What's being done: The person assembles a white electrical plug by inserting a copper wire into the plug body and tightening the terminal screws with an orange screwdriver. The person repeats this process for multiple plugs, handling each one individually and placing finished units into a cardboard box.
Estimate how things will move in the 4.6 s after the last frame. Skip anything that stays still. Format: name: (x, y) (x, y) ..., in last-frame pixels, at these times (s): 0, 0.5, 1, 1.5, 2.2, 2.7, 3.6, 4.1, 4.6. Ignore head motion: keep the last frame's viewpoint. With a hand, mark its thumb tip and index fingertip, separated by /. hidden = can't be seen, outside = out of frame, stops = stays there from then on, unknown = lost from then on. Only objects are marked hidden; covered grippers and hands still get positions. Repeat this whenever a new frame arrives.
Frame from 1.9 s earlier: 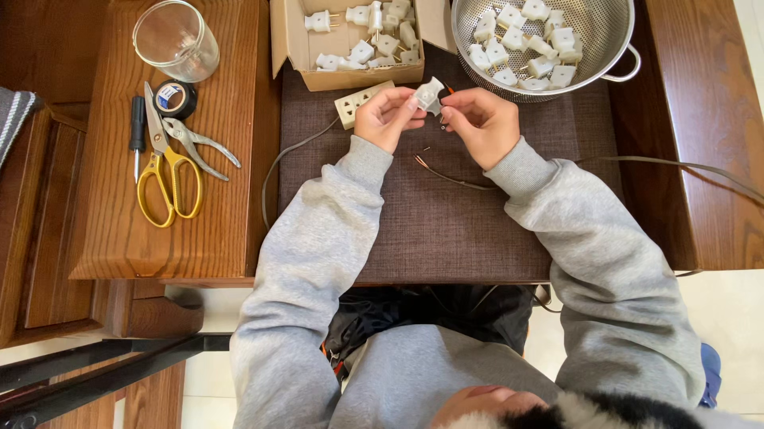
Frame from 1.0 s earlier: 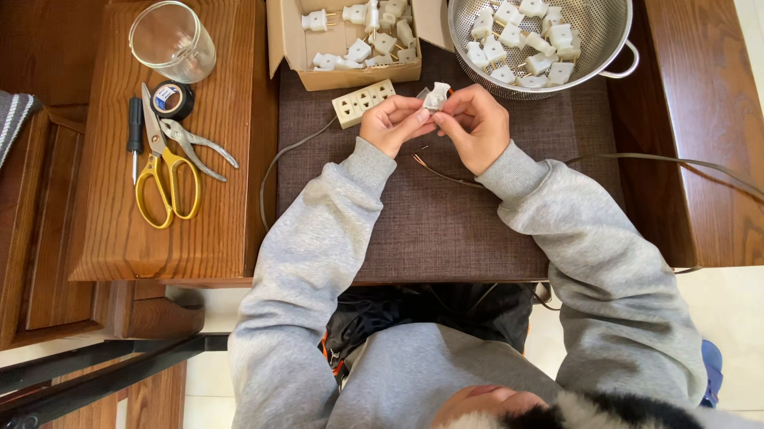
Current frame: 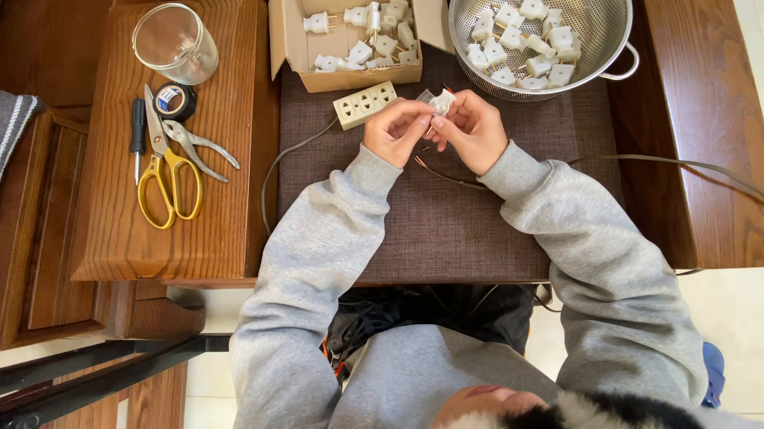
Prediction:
white two-pin plug body: (442, 104) (444, 100) (440, 101) (443, 106) (405, 80) (419, 90) (422, 93) (424, 101) (428, 114)
white plug cover half: (425, 97) (425, 97) (425, 97) (425, 97) (427, 102) (428, 123) (434, 117) (451, 97) (435, 114)
left hand: (428, 115)/(432, 107) (445, 130)/(439, 98) (441, 127)/(434, 97) (437, 123)/(433, 100) (401, 94)/(397, 73) (413, 104)/(411, 82) (417, 108)/(412, 85) (419, 113)/(416, 89) (428, 124)/(427, 103)
right hand: (435, 119)/(439, 112) (441, 112)/(446, 108) (443, 112)/(443, 106) (439, 117)/(441, 115) (444, 116)/(433, 107) (433, 135)/(426, 126) (436, 130)/(437, 117) (454, 105)/(449, 98) (439, 117)/(433, 110)

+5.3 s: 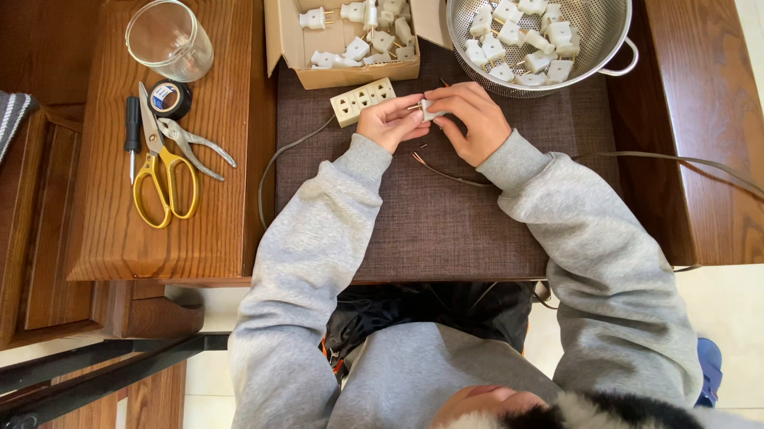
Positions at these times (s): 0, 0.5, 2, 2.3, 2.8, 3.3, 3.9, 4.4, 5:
white two-pin plug body: (425, 111) (424, 111) (402, 98) (412, 109) (425, 109) (429, 112) (427, 116) (420, 115) (406, 98)
white plug cover half: (431, 111) (429, 112) (406, 99) (414, 109) (426, 109) (429, 112) (427, 116) (420, 115) hidden
left hand: (423, 116)/(422, 96) (418, 109)/(421, 94) (402, 99)/(395, 73) (416, 111)/(409, 88) (429, 121)/(425, 96) (433, 123)/(429, 96) (428, 121)/(425, 96) (422, 116)/(419, 95) (407, 103)/(408, 86)
right hand: (433, 114)/(428, 109) (431, 116)/(428, 113) (442, 127)/(444, 127) (439, 123)/(442, 120) (438, 119)/(437, 118) (436, 116)/(442, 111) (437, 116)/(438, 108) (436, 118)/(435, 110) (427, 144)/(427, 140)

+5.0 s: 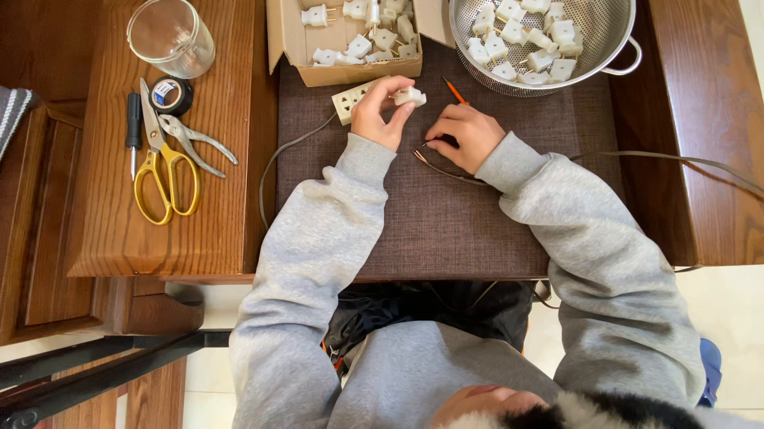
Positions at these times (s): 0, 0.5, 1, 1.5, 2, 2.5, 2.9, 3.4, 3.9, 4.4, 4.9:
white two-pin plug body: (408, 97) (419, 93) (433, 116) (432, 119) (431, 107) (432, 111) (433, 111) (440, 121) stops
orange screwdriver: (457, 95) (457, 95) (457, 95) (457, 95) (457, 95) (467, 108) (491, 59) (528, 43) (480, 79) (476, 87) (474, 91)
small dark screw: (425, 144) (445, 103) (442, 113) hidden hidden hidden hidden hidden hidden hidden hidden
left hand: (410, 101)/(411, 85) (408, 94)/(418, 98) (433, 119)/(449, 124) (429, 126)/(451, 125) (423, 111)/(435, 112) (430, 112)/(436, 118) (426, 113)/(432, 117) (436, 126)/(439, 130) stops
right hand: (429, 143)/(429, 139) (454, 101)/(452, 101) (450, 110)/(446, 112) (448, 110)/(442, 113) (463, 96)/(451, 91) (469, 116)/(483, 114) (488, 60)/(502, 49) (567, 7)/outside (479, 55)/(493, 55) (465, 72)/(481, 70) (460, 93)/(479, 68)

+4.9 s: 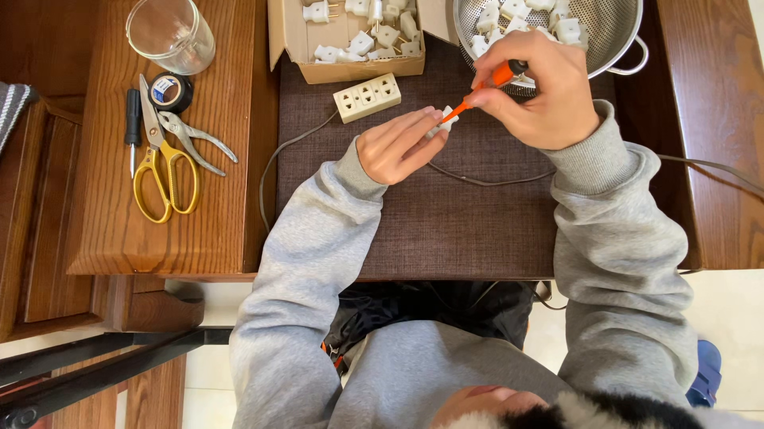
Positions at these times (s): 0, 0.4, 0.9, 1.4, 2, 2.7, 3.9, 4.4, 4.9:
white two-pin plug body: (444, 120) (450, 123) (453, 125) (452, 120) (445, 107) (405, 88) (381, 67) (388, 71) (389, 68)
orange screwdriver: (480, 91) (481, 88) (480, 81) (479, 80) (477, 68) (470, 62) (471, 50) (447, 79) (444, 86)
left hand: (443, 126)/(442, 133) (452, 128)/(447, 134) (449, 134)/(450, 136) (443, 123)/(449, 126) (437, 117)/(442, 111) (409, 92)/(391, 49) (373, 72)/(375, 57) (375, 72)/(389, 67) (384, 79)/(383, 64)
right hand: (465, 93)/(484, 67) (482, 63)/(475, 38) (482, 60)/(480, 45) (478, 61)/(481, 31) (481, 50)/(486, 3) (464, 54)/(502, 52) (476, 50)/(475, 45) (446, 79)/(449, 71) (444, 84)/(443, 78)

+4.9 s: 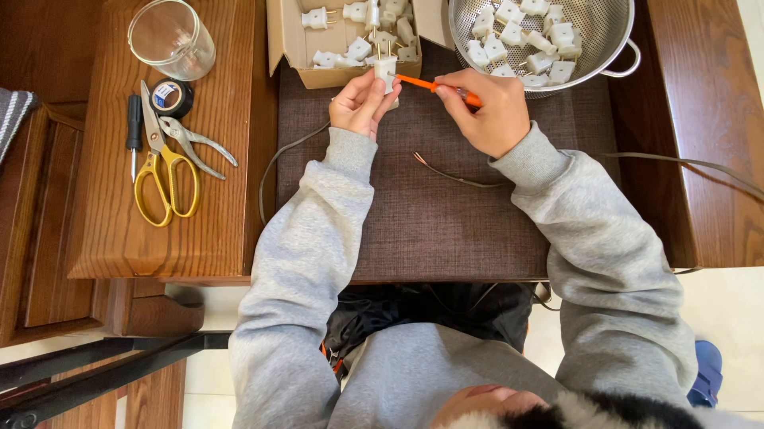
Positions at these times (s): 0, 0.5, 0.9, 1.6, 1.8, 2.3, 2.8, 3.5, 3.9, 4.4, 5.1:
white two-pin plug body: (386, 73) (384, 71) (389, 73) (389, 72) (379, 64) (367, 67) (407, 93) hidden hidden hidden hidden
orange screwdriver: (439, 89) (434, 81) (437, 90) (439, 87) (433, 93) (412, 137) stops
left hand: (381, 83)/(380, 69) (383, 81)/(380, 68) (388, 84)/(386, 73) (390, 87)/(385, 71) (378, 77)/(375, 62) (365, 74)/(355, 53) (404, 96)/(398, 74) (349, 26)/(352, 29) (385, 23)/(385, 16) (409, 115)/(435, 106) (416, 101)/(418, 82)
right hand: (440, 87)/(438, 81) (439, 83)/(438, 69) (439, 96)/(439, 81) (444, 85)/(439, 88) (437, 95)/(434, 95) (420, 144)/(415, 126) (455, 86)/(436, 72) (450, 109)/(431, 108) (471, 78)/(457, 72) (518, 35)/(547, 71) (479, 50)/(493, 33)

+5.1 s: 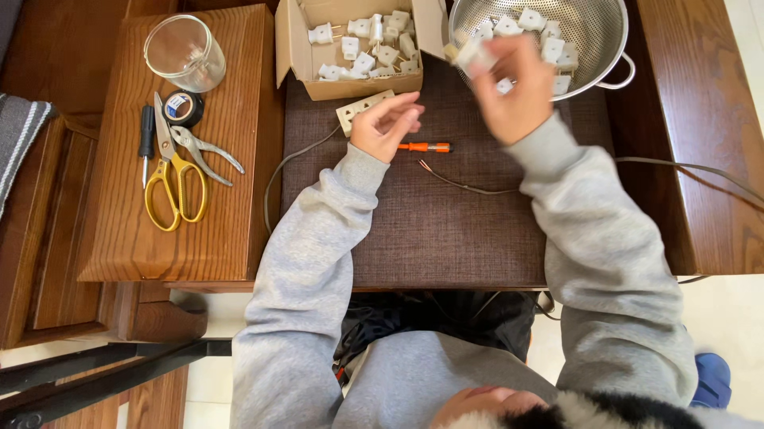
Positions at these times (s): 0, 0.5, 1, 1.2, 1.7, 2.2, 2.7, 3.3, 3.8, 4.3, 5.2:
orange screwdriver: (418, 147) (418, 147) (421, 129) (441, 94) (447, 88) (436, 108) (440, 103) (448, 101) stops
white two-pin plug: (472, 55) (411, 100) (371, 85) (372, 83) (388, 90) (388, 91) (393, 90) (395, 91) (399, 97) stops
left hand: (415, 113)/(418, 95) (414, 106)/(410, 100) (374, 90)/(367, 73) (383, 96)/(360, 66) (394, 102)/(380, 76) (389, 98)/(380, 86) (393, 102)/(386, 76) (403, 107)/(389, 87) (400, 107)/(394, 86) (402, 107)/(395, 83) (403, 109)/(396, 89)
right hand: (475, 65)/(488, 49) (430, 118)/(429, 100) (431, 130)/(434, 126) (453, 97)/(447, 94) (455, 94)/(453, 84) (446, 110)/(447, 106) (447, 105)/(445, 102) (452, 103)/(453, 94) (474, 84)/(480, 103) (469, 88)/(475, 100) (468, 95)/(470, 97)

